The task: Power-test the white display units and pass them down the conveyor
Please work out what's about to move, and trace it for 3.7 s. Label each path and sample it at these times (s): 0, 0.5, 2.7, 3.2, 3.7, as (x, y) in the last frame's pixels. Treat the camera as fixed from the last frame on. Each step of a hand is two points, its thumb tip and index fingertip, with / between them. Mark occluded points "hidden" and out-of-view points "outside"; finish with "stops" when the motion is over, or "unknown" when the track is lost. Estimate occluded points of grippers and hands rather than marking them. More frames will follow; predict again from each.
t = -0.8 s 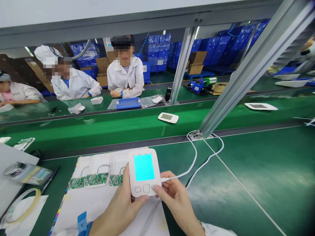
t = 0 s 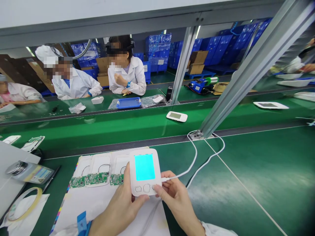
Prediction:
white display unit: (145, 172) (145, 172) (145, 171) (118, 131) (118, 131)
white display unit: (119, 169) (119, 169) (119, 169) (119, 169) (141, 163)
right hand: (154, 183)/(157, 181) (154, 184)/(158, 181) (158, 182)/(157, 181) (161, 178)/(151, 182) (160, 177)/(156, 181)

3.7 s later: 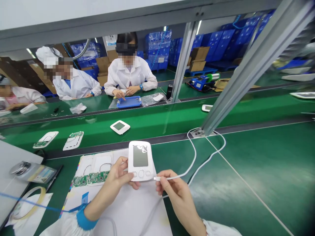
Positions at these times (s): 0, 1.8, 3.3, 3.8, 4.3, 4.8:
white display unit: (141, 161) hidden hidden (150, 166) (147, 169) (146, 168)
white display unit: (73, 140) (91, 140) (125, 172) (125, 172) hidden hidden
white display unit: (46, 139) (46, 139) (71, 132) (113, 168) (118, 169) (118, 169)
left hand: (137, 171)/(133, 164) (98, 135)/(97, 131) (79, 134)/(77, 133) (110, 178)/(111, 167) (145, 190)/(137, 160) (149, 188)/(136, 158)

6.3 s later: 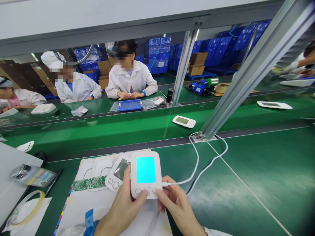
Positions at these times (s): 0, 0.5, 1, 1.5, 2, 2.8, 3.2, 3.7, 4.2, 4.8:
white display unit: (146, 175) (147, 175) (147, 175) (149, 174) (127, 139) (143, 121) stops
white display unit: (118, 173) (118, 173) (118, 173) (118, 173) (118, 173) (141, 180) (141, 178) (142, 178) (146, 176) (146, 177)
white power cable: (196, 168) (197, 167) (196, 167) (199, 167) (196, 167) (193, 167) (195, 169) (196, 167) (193, 162) (193, 162)
left hand: (145, 186)/(135, 162) (145, 186)/(133, 161) (145, 186)/(130, 159) (139, 185)/(129, 161) (120, 153)/(117, 144) (139, 168)/(139, 164) (139, 168)/(138, 163) (137, 169)/(136, 164) (145, 199)/(138, 164) (146, 201)/(135, 163)
right hand: (156, 187)/(157, 190) (158, 186)/(158, 186) (158, 187)/(158, 188) (160, 185)/(157, 186) (164, 177)/(154, 187) (161, 186)/(158, 191) (163, 184)/(160, 189) (158, 184)/(156, 188) (158, 185)/(159, 185) (157, 187)/(160, 186)

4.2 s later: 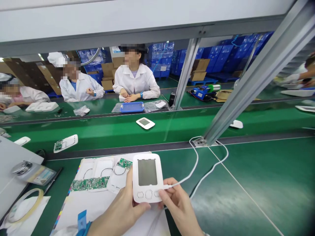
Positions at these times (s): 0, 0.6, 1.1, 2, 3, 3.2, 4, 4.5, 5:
left hand: (145, 202)/(139, 166) (147, 204)/(137, 165) (150, 205)/(138, 165) (149, 200)/(141, 170) (149, 200)/(137, 164) (149, 199)/(137, 164) (149, 202)/(142, 169) (146, 190)/(139, 168) (146, 190)/(138, 169)

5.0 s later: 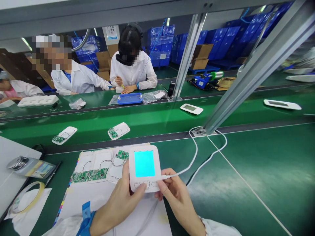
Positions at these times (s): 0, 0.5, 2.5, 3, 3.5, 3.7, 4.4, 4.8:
white display unit: (145, 168) (144, 167) (106, 117) stops
white display unit: (119, 131) (119, 131) (133, 177) (135, 175) (136, 173) (140, 173) (146, 166) (148, 166)
white display unit: (64, 135) (64, 135) (64, 135) (91, 136) (104, 161) (112, 170) (118, 168) (118, 168)
left hand: (144, 180)/(135, 160) (142, 174)/(137, 158) (148, 178)/(150, 170) (97, 133)/(97, 130) (107, 166)/(112, 159) (117, 189)/(122, 173) (149, 184)/(139, 154) (152, 185)/(134, 153)

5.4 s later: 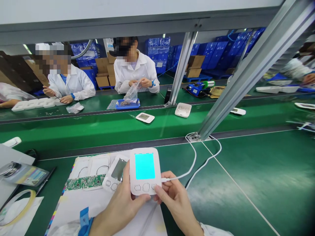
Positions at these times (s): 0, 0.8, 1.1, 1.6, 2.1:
left hand: (149, 192)/(133, 160) (149, 193)/(135, 161) (148, 194)/(134, 161) (147, 195)/(134, 162) (142, 184)/(133, 162)

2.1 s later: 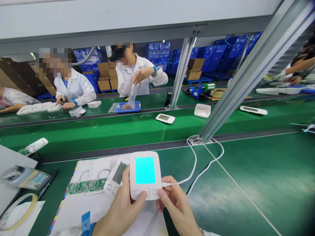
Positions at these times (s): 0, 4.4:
white display unit: (146, 175) (124, 128)
white display unit: (34, 146) (151, 199)
left hand: (144, 188)/(134, 165) (148, 211)/(152, 186)

